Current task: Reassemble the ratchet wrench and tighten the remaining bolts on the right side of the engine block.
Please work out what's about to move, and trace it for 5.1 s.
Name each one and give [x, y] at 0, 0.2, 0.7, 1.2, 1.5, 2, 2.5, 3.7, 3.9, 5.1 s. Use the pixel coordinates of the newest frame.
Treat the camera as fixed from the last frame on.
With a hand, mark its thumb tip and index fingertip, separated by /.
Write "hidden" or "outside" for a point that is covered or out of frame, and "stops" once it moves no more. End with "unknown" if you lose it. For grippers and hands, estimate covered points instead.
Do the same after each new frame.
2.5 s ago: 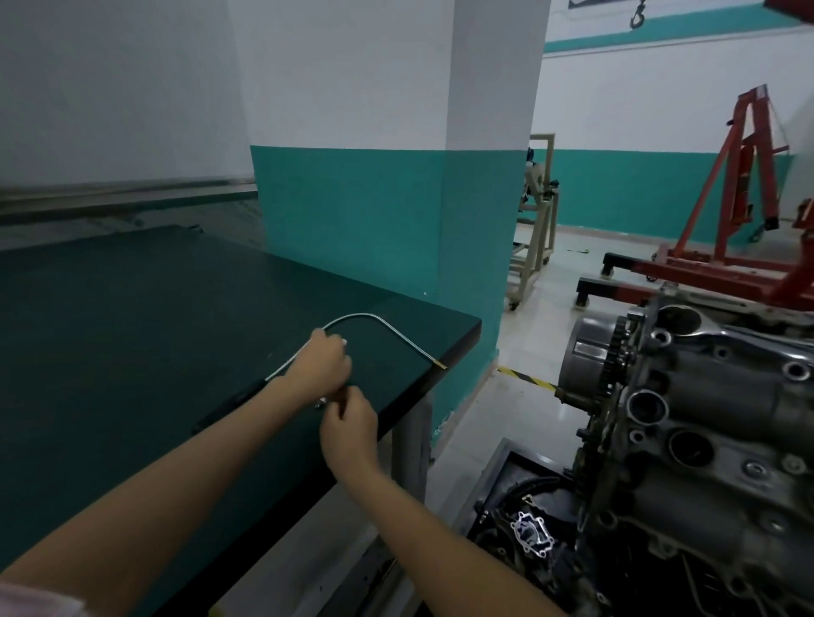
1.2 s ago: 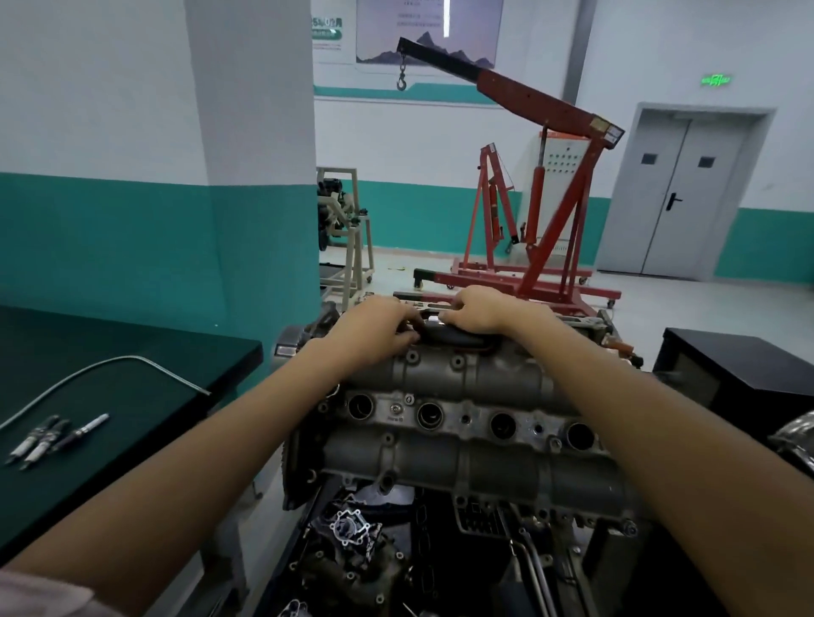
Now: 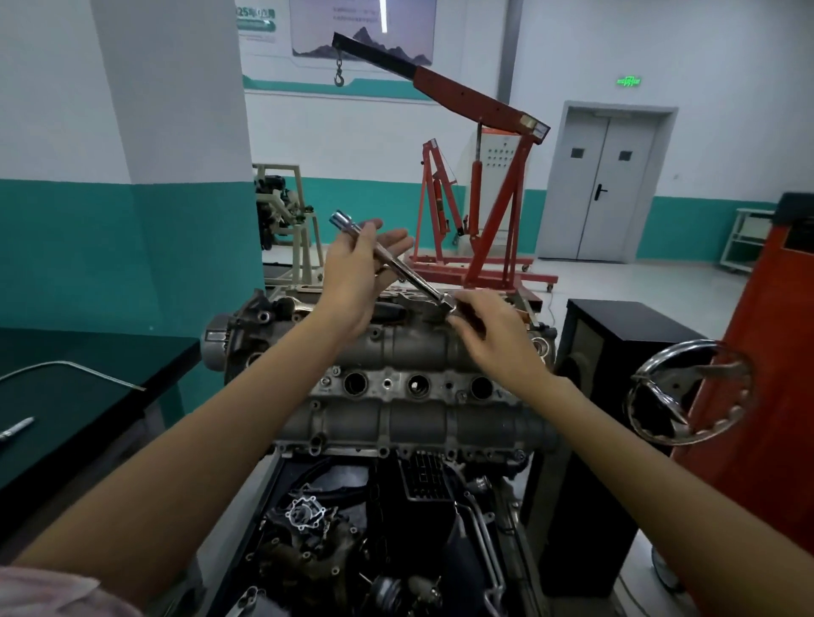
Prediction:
chrome socket extension bar: [393, 262] [456, 312] [521, 339] [515, 400] [517, 397] [503, 396] [521, 382] [509, 391] [524, 379] [513, 389]
left hand: [368, 225]/[382, 222] [464, 284]/[477, 284] [537, 344]/[543, 344] [526, 397]/[540, 395] [542, 401]/[550, 368] [520, 404]/[521, 377] [552, 384]/[537, 360] [501, 399]/[509, 353] [454, 393]/[467, 347] [430, 392]/[447, 367]
right hand: [448, 317]/[448, 294] [459, 372]/[461, 346] [480, 385]/[485, 361] [488, 403]/[488, 397] [487, 395]/[482, 397] [482, 387]/[494, 382] [489, 369]/[498, 361] [488, 378]/[498, 368] [502, 365]/[506, 360] [484, 372]/[491, 367]

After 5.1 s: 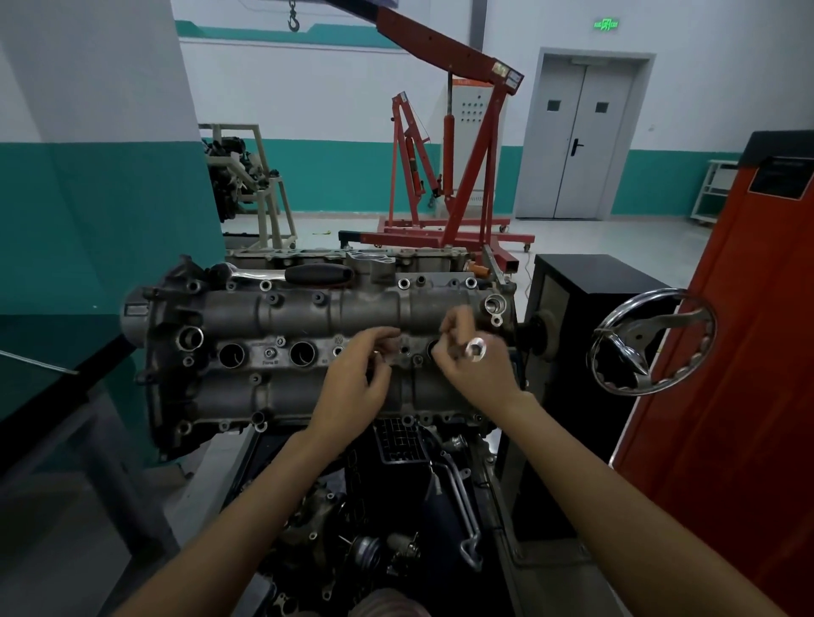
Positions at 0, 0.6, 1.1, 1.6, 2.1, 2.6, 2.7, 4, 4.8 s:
chrome socket extension bar: [468, 349] [454, 357] [451, 351] [453, 356] [455, 353] [456, 353] [450, 353] [455, 355] [450, 347]
left hand: [381, 357]/[397, 330] [458, 362]/[452, 350] [458, 354]/[443, 350] [454, 355]/[441, 356] [460, 354]/[440, 347] [460, 354]/[441, 349] [456, 351]/[438, 355] stops
right hand: [438, 333]/[445, 327] [433, 348]/[456, 352] [430, 353]/[453, 355] [439, 353]/[446, 356] [440, 353]/[452, 359] [438, 352]/[445, 343] [432, 355]/[447, 340] [439, 358]/[451, 351] [436, 354]/[452, 347]

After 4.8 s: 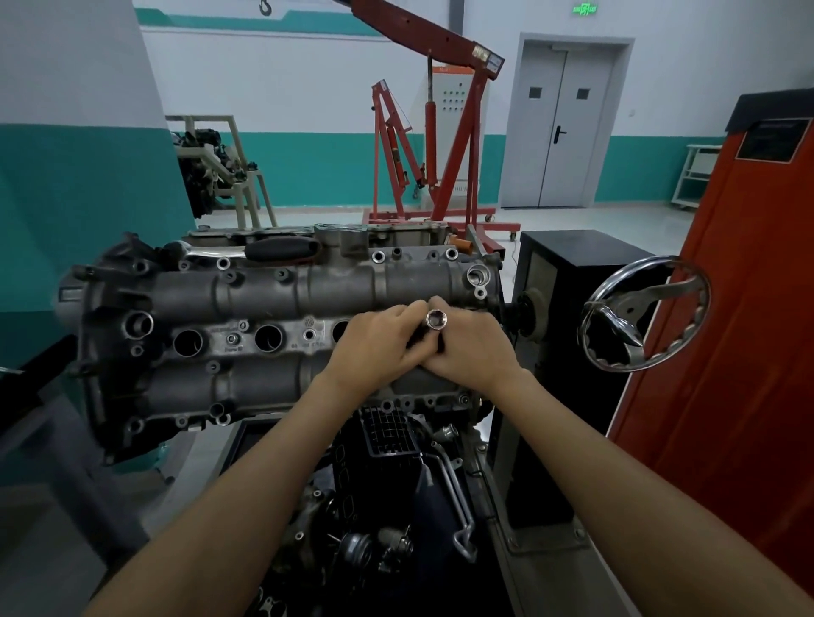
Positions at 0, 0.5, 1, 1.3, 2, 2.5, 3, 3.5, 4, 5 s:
right hand: [416, 333]/[433, 325] [417, 332]/[430, 326] [420, 333]/[426, 329] [420, 332]/[436, 346] [418, 333]/[428, 334] [422, 335]/[430, 338] [422, 335]/[430, 332] [416, 334]/[432, 326] [416, 336]/[431, 330] [421, 336]/[426, 332]

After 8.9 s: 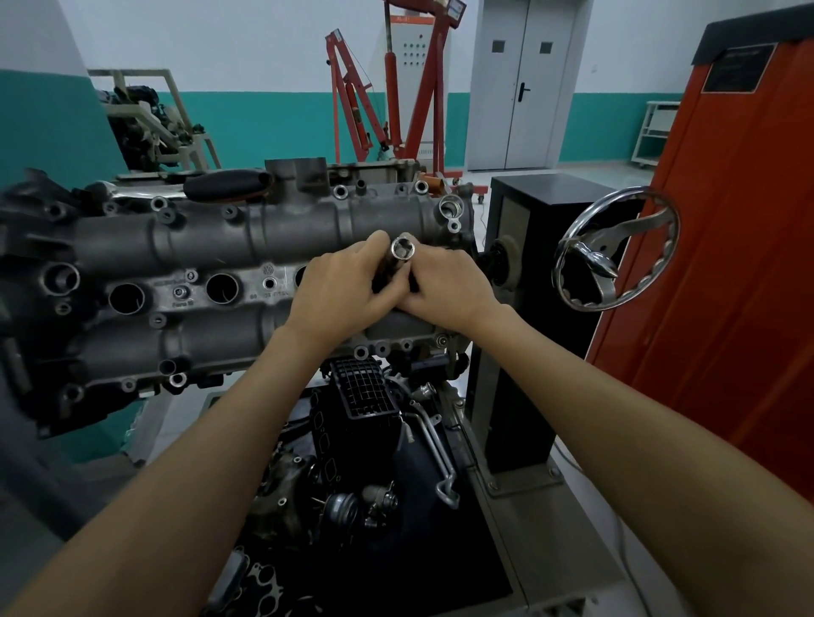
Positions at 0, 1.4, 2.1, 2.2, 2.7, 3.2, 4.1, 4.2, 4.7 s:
right hand: [386, 277]/[402, 268] [392, 277]/[408, 281] [387, 278]/[407, 282] [394, 275]/[410, 285] [394, 275]/[411, 284] [391, 276]/[407, 289] [391, 278]/[404, 275] stops

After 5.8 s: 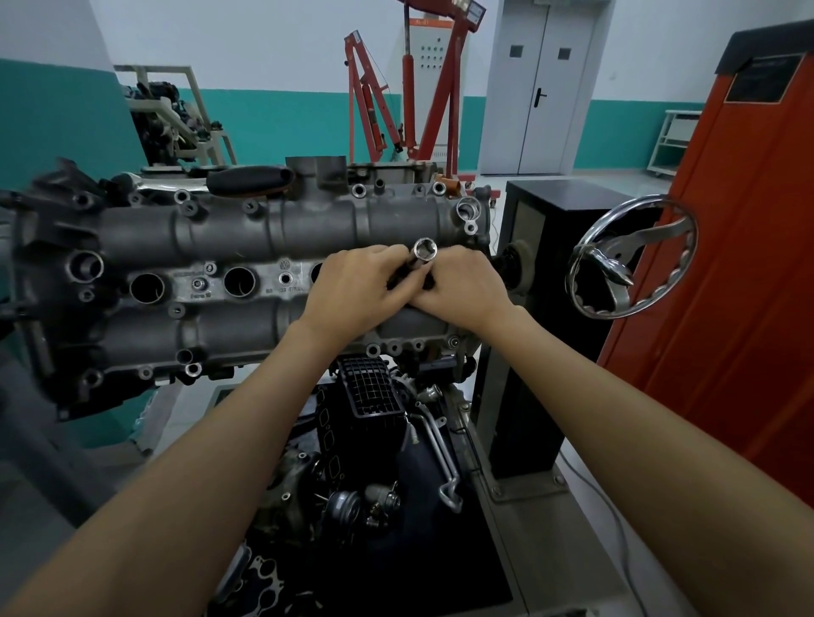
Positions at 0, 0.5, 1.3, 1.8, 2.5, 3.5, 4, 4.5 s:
right hand: [403, 278]/[430, 288] [409, 278]/[417, 283] [401, 278]/[419, 276] [403, 278]/[418, 267] [398, 277]/[420, 280] [398, 279]/[418, 283] [404, 278]/[419, 273] [406, 278]/[419, 272]

